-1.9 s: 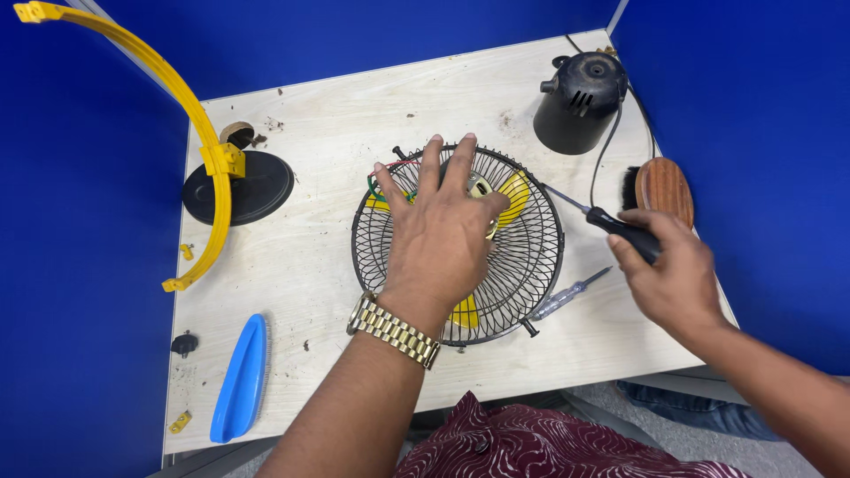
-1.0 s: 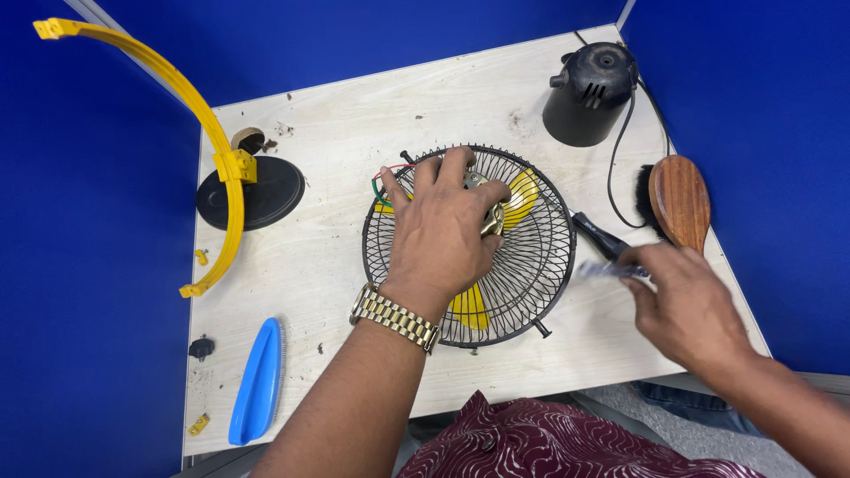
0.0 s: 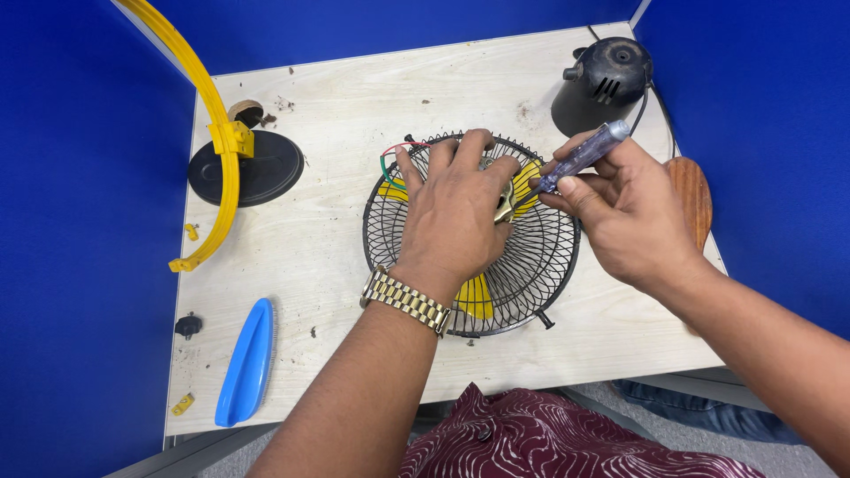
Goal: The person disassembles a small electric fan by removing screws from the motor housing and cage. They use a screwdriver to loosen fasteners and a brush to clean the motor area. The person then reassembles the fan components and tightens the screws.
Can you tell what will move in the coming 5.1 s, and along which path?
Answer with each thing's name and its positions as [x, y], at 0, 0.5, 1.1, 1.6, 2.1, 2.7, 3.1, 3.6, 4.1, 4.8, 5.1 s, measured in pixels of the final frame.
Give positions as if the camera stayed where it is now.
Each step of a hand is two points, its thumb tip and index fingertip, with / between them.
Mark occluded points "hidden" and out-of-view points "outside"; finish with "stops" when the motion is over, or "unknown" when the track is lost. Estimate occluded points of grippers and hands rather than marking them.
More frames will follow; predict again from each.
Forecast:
clear blue tester screwdriver: [567, 166] [543, 173] [584, 170] [585, 176] [579, 195] [589, 196] [580, 198] [576, 202] [570, 215] [590, 210] [554, 200]
left hand: [508, 238]/[522, 167] [506, 237]/[522, 167] [508, 234]/[522, 172] [511, 231]/[523, 168] [511, 210]/[527, 194] [504, 219]/[516, 210] [506, 216]/[522, 207] [496, 223]/[514, 207] [487, 223]/[516, 202] [457, 238]/[505, 210] [454, 245]/[491, 210]
right hand: [562, 181]/[560, 153] [539, 192]/[546, 166] [581, 168]/[586, 162] [586, 174]/[587, 169] [580, 183]/[570, 192] [584, 191]/[575, 197] [576, 190]/[564, 197] [572, 195]/[560, 202] [572, 205]/[562, 210] [575, 213]/[587, 199] [538, 218]/[558, 185]

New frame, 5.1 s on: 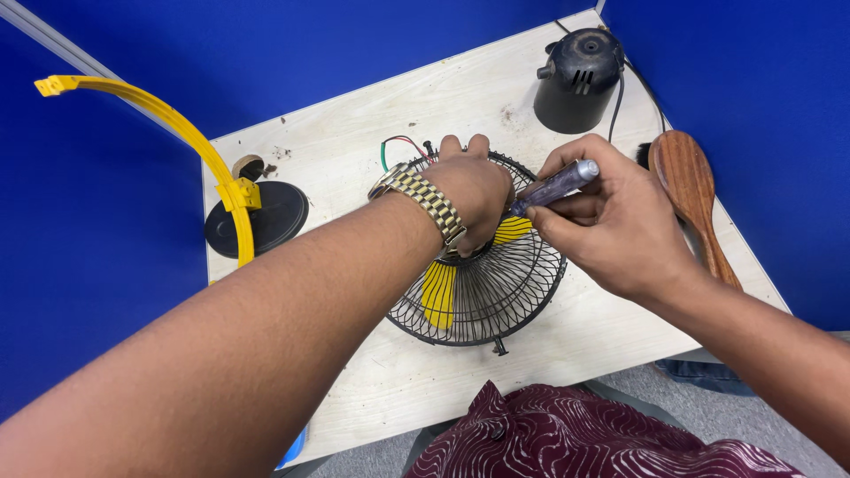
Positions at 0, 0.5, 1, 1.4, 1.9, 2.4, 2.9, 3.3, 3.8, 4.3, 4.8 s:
clear blue tester screwdriver: [542, 195] [523, 204] [512, 201] [497, 199] [490, 187] [497, 187] [500, 188] [494, 196] [504, 191] [515, 202] [587, 198]
fan cage with motor and yellow blades: [467, 244] [467, 246] [461, 247] [457, 248] [454, 246] stops
left hand: [462, 258]/[493, 217] [465, 258]/[509, 204] [460, 265]/[500, 203] [451, 260]/[486, 200] [452, 254]/[480, 200] [443, 255]/[480, 206] [449, 253]/[475, 201] [449, 252]/[476, 203] [447, 253]/[479, 209] [445, 253]/[472, 214] [443, 266]/[488, 184]
right hand: [535, 215]/[546, 179] [525, 227]/[524, 187] [513, 218]/[510, 184] [500, 203]/[515, 171] [489, 204]/[509, 169] [496, 203]/[496, 181] [490, 197]/[508, 167] [499, 193]/[509, 168] [491, 204]/[497, 174] [508, 218]/[498, 191] [603, 174]/[606, 173]

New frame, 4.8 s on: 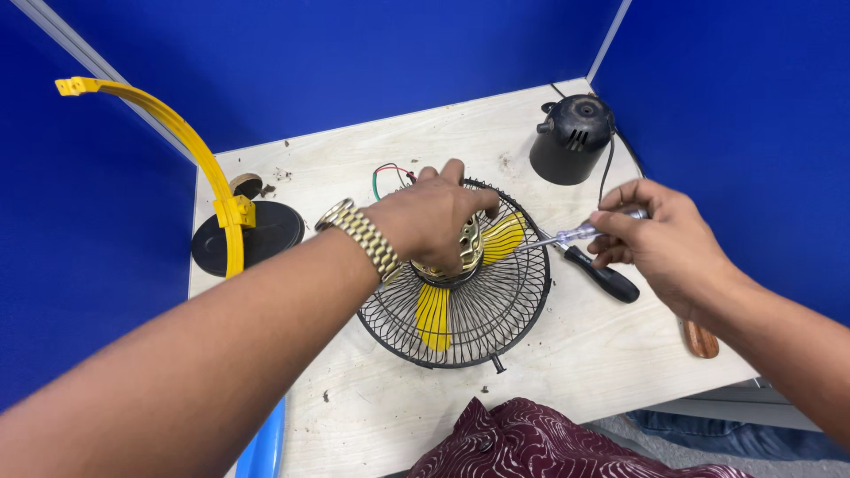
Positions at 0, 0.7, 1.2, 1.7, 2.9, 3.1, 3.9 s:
clear blue tester screwdriver: [579, 232] [586, 267] [576, 227] [570, 214] [524, 226] [521, 222] [520, 221]
fan cage with motor and yellow blades: [452, 270] [462, 279] [462, 271] [475, 273] [469, 278] stops
left hand: [447, 286]/[491, 213] [432, 264]/[496, 219] [494, 272]/[425, 223] [500, 283]/[431, 223] [510, 284]/[445, 223] stops
right hand: [595, 212]/[597, 212] [613, 269]/[607, 269] [591, 224]/[587, 220] [576, 206]/[584, 206] [522, 226]/[518, 208] [521, 206]/[524, 188] [513, 216]/[508, 201]

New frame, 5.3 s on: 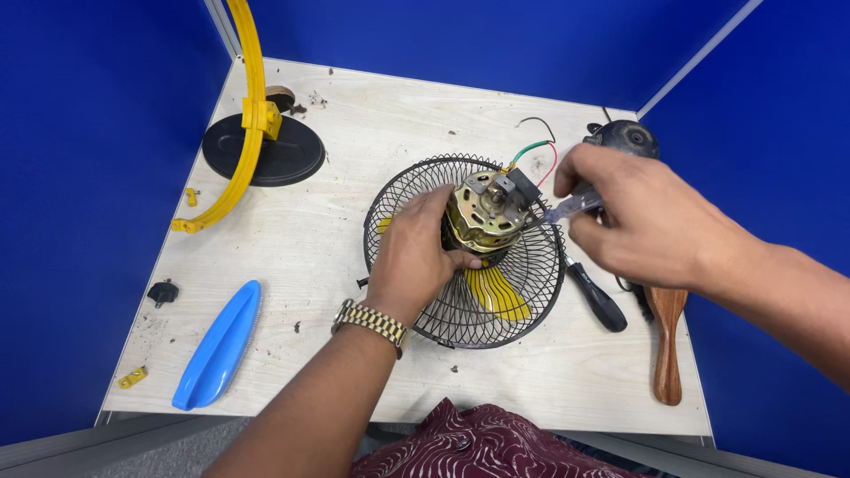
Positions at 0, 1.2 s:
right hand: [566, 203]/[564, 180] [567, 185]/[570, 174]

